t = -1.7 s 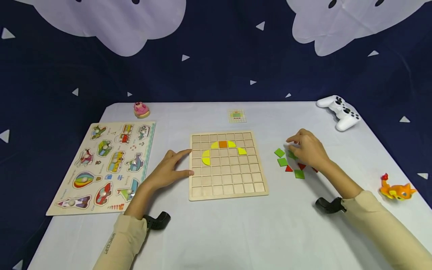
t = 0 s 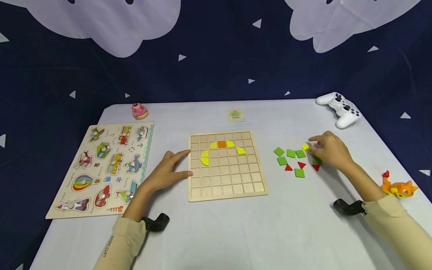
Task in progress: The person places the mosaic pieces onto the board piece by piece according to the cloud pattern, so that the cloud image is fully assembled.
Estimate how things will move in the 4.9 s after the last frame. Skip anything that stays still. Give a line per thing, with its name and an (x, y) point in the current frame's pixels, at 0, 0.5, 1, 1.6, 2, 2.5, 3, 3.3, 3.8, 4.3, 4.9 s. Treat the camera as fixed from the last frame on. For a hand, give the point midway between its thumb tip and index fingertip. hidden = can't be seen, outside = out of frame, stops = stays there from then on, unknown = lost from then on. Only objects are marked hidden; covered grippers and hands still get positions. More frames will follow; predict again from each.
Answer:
yellow quarter-circle mosaic piece: (305, 147) (305, 147) (307, 148) (302, 146) (282, 149) (263, 152) (248, 157) (243, 158) stops
right hand: (311, 146) (309, 148) (311, 149) (304, 148) (284, 151) (265, 154) (249, 161) (245, 161) (242, 162) (243, 163) (264, 150)

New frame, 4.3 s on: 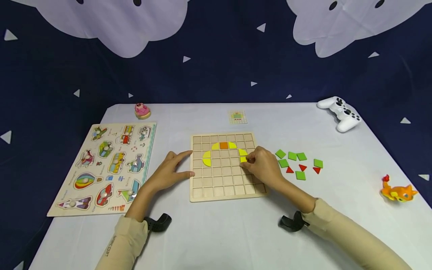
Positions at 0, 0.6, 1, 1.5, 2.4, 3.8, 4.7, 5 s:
green square mosaic piece: (281, 154) (280, 154) (280, 153) (279, 154) (262, 151) (222, 153) (214, 154) (214, 154)
right hand: (245, 164) (265, 152) (283, 153) (283, 155) (264, 153) (223, 154) (217, 156) (217, 155)

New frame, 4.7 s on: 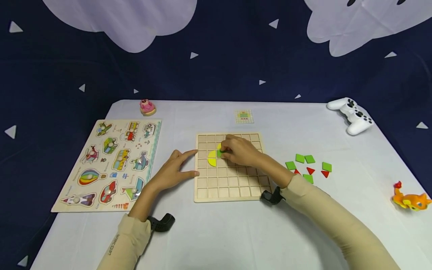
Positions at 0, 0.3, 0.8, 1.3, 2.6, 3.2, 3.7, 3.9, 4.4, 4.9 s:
green square mosaic piece: (290, 166) (290, 166) hidden hidden (273, 160) (250, 160) (239, 157) (234, 156) (231, 155) (229, 153)
right hand: (222, 156) (223, 155) (247, 157) (284, 164) (274, 163) (250, 162) (239, 160) (235, 158) (233, 157) (232, 156)

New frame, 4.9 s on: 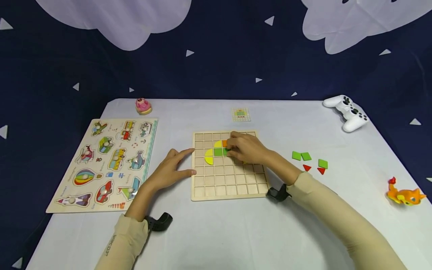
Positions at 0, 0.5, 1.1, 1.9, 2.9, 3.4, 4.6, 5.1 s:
green square mosaic piece: (296, 155) (296, 155) (296, 155) (297, 155) (285, 153) (264, 152) (239, 152) (235, 151)
right hand: (229, 154) (229, 152) (271, 153) (298, 155) (288, 156) (267, 154) (241, 154) (238, 153)

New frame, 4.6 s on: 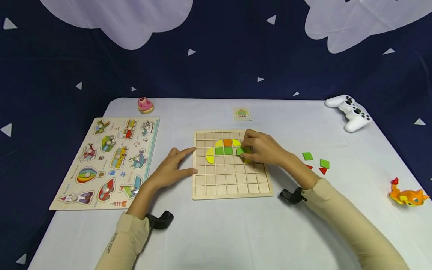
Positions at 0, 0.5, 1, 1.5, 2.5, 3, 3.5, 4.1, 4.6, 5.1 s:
green square mosaic piece: (308, 156) (308, 156) (308, 156) (308, 156) (308, 156) (308, 157) (308, 157) (306, 156) (287, 153) (261, 151)
right hand: (242, 153) (239, 153) (239, 153) (240, 151) (294, 157) (310, 157) (313, 159) (310, 159) (292, 156) (265, 153)

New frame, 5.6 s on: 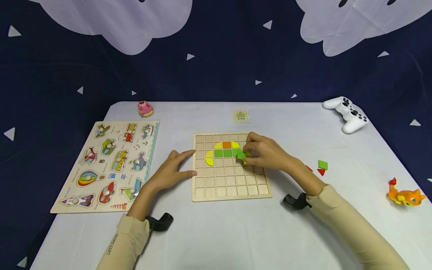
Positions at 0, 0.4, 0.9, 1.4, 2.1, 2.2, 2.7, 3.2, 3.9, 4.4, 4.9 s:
green square mosaic piece: (241, 156) (230, 160) (222, 161) (219, 162) stops
green square mosaic piece: (323, 165) (323, 165) (323, 165) (323, 165) (323, 165) (323, 165) (323, 165) (323, 164) (324, 163) (324, 164) (314, 162)
right hand: (245, 158) (233, 162) (225, 162) (223, 164) (224, 161) (228, 159) (264, 158) (302, 158) (324, 165) (327, 167) (315, 164)

